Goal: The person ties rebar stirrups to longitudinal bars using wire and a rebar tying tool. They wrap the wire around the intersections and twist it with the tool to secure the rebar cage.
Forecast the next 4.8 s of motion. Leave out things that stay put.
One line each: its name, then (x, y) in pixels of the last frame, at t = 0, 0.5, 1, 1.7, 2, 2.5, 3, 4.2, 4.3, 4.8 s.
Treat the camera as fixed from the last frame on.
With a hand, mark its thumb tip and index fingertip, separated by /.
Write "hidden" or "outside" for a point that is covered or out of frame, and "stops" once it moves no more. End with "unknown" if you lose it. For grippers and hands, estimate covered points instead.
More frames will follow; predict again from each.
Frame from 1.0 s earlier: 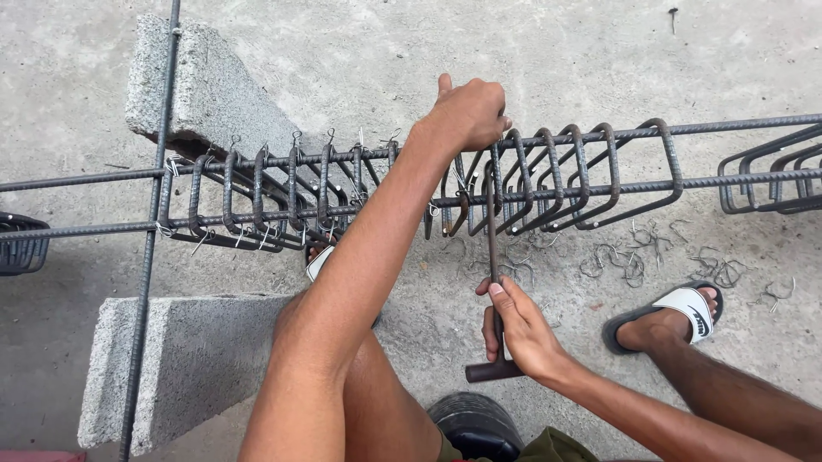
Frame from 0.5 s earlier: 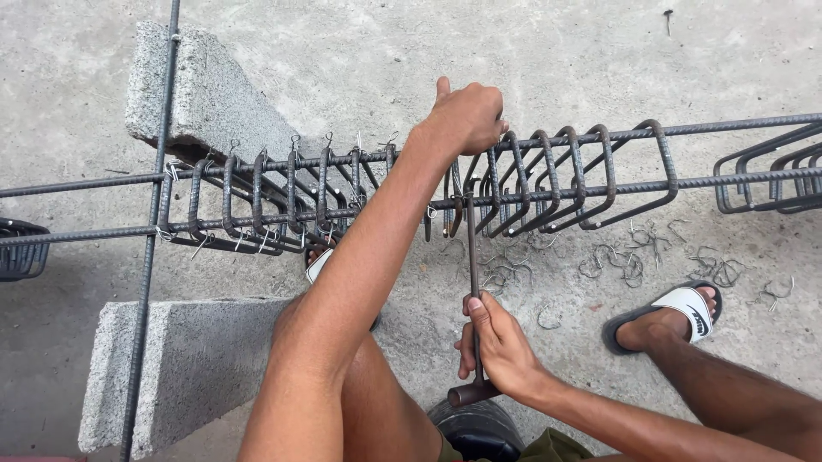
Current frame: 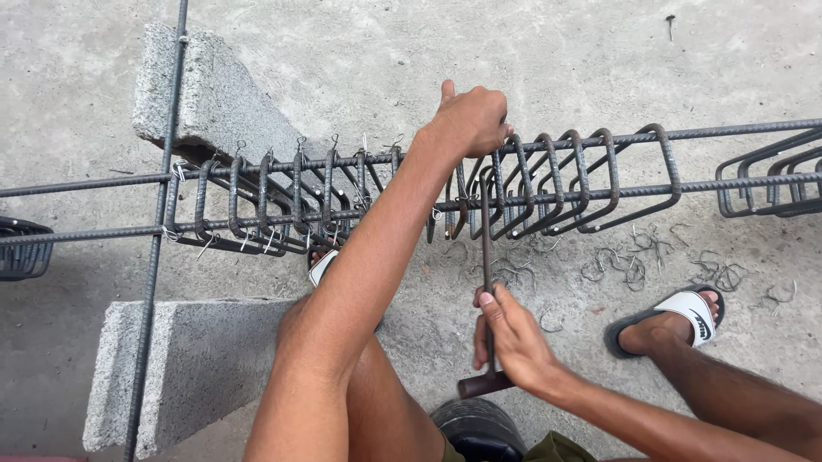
T-handled metal rebar tying hook: (488, 277) (562, 230) (555, 210) (557, 211) (561, 221) (565, 222) (581, 207) (568, 226) (567, 228) (569, 244)
left hand: (508, 134)/(494, 140) (506, 140)/(497, 132) (503, 147)/(498, 135) (497, 154)/(496, 138) (499, 148)/(497, 138) (491, 132)/(502, 129) (499, 130)/(506, 126) (496, 127)/(494, 122) stops
right hand: (484, 296)/(472, 311) (580, 263)/(578, 231) (582, 233)/(564, 209) (581, 236)/(571, 210) (581, 242)/(577, 213) (589, 262)/(613, 255) (640, 269)/(645, 233) (605, 297)/(596, 235) (601, 298)/(594, 239) (585, 301)/(575, 245)

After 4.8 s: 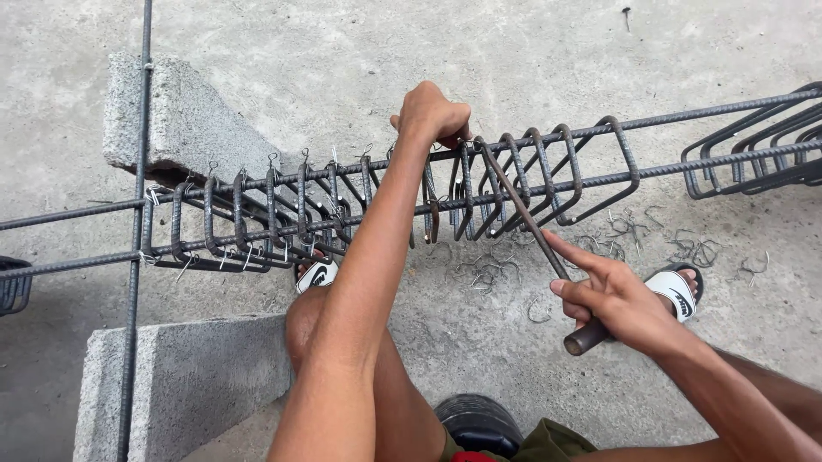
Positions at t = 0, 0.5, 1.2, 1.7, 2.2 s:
T-handled metal rebar tying hook: (537, 232) (558, 210) (568, 179) (561, 191) (522, 199)
left hand: (464, 129)/(457, 125) (466, 130)/(463, 134) (484, 146)/(455, 138) (457, 145)/(455, 131) (475, 139)/(453, 130)
right hand: (556, 286)/(544, 234) (578, 260)/(562, 209) (591, 239)/(581, 187) (581, 241)/(572, 196) (534, 241)/(524, 196)

